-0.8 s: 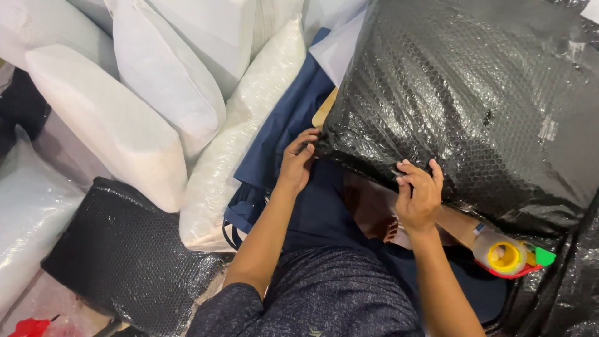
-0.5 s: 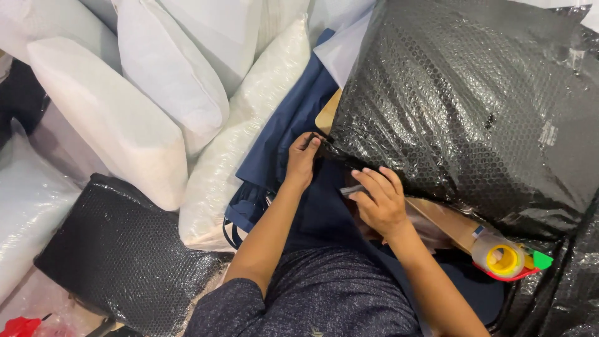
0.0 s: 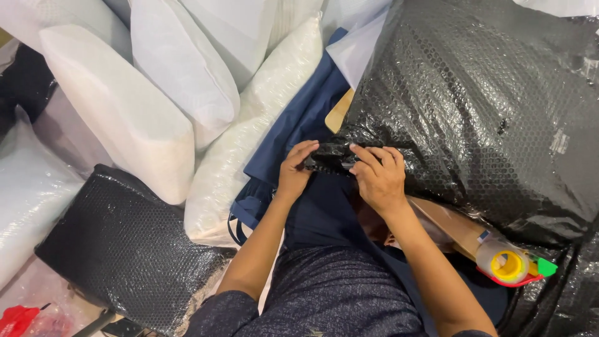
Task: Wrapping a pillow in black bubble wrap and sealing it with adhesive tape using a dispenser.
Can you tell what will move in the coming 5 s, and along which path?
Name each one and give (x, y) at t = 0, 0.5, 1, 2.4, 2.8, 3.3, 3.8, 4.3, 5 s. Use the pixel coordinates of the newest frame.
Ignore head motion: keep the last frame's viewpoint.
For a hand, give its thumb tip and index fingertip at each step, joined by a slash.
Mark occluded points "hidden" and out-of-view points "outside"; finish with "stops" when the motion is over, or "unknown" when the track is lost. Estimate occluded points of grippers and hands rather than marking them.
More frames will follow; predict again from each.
pillow wrapped in black bubble wrap: (477, 114) (486, 116) (489, 115) (483, 113) (482, 106) (491, 102) (492, 99) (493, 98) (484, 93)
strip of clear adhesive tape: (362, 179) (365, 169) (373, 178) (384, 148) (359, 104) (358, 103) (352, 101) (354, 95) (353, 95)
left hand: (321, 164)/(319, 144) (334, 132)/(338, 133) (341, 123)/(342, 121) (353, 130)/(351, 115) (350, 122)/(337, 104) (341, 118)/(341, 108) (345, 111)/(351, 105) (353, 106)/(349, 110) (354, 134)/(350, 112)
right hand: (347, 165)/(354, 163) (362, 173)/(370, 171) (374, 178)/(379, 181) (384, 143)/(393, 146) (360, 102)/(369, 100) (362, 101)/(374, 98) (357, 93)/(365, 92) (360, 86)/(367, 85) (355, 89)/(358, 85)

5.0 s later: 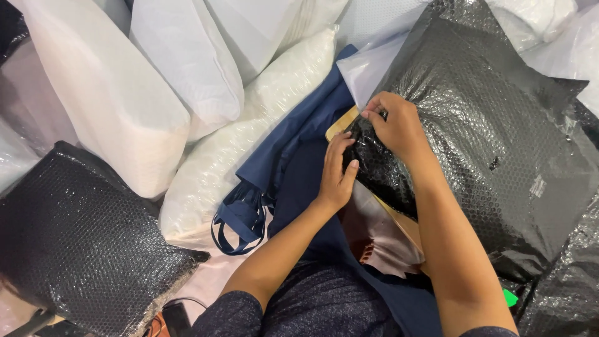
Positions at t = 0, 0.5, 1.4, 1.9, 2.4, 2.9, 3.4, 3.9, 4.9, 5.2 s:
pillow wrapped in black bubble wrap: (479, 148) (473, 149) (468, 145) (465, 140) (461, 139) (462, 142) (466, 147) (476, 154) (496, 182) (503, 183)
strip of clear adhesive tape: (360, 120) (360, 113) (348, 128) (349, 126) (349, 126) hidden hidden hidden hidden hidden
left hand: (356, 158)/(355, 136) (363, 159)/(347, 134) (363, 157)/(362, 137) (363, 156)/(361, 137) (361, 156)/(360, 138) (363, 158)/(359, 144) (364, 160)/(361, 142) (368, 163)/(363, 134) (383, 146)/(377, 142) (395, 142)/(386, 138)
right hand: (364, 115)/(368, 112) (370, 109)/(369, 106) (359, 127)/(358, 127) (361, 124)/(360, 126) (362, 122)/(363, 127) (370, 120)/(369, 118) (359, 134)/(372, 122) (365, 123)/(375, 123) (431, 212)/(452, 207) (431, 211)/(453, 206)

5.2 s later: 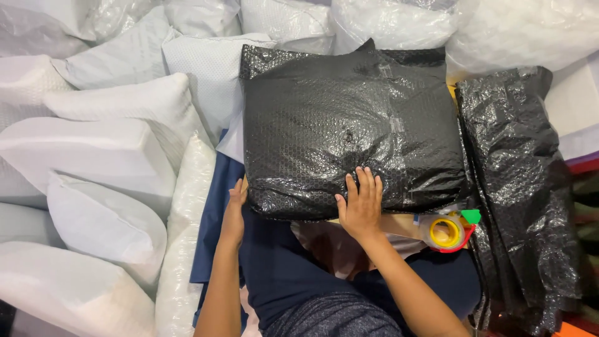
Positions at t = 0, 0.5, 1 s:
left hand: (239, 185)/(251, 180) (232, 190)/(243, 177) (247, 179)/(247, 168)
right hand: (336, 194)/(347, 176) (335, 197)/(346, 179) (452, 147)/(466, 145)

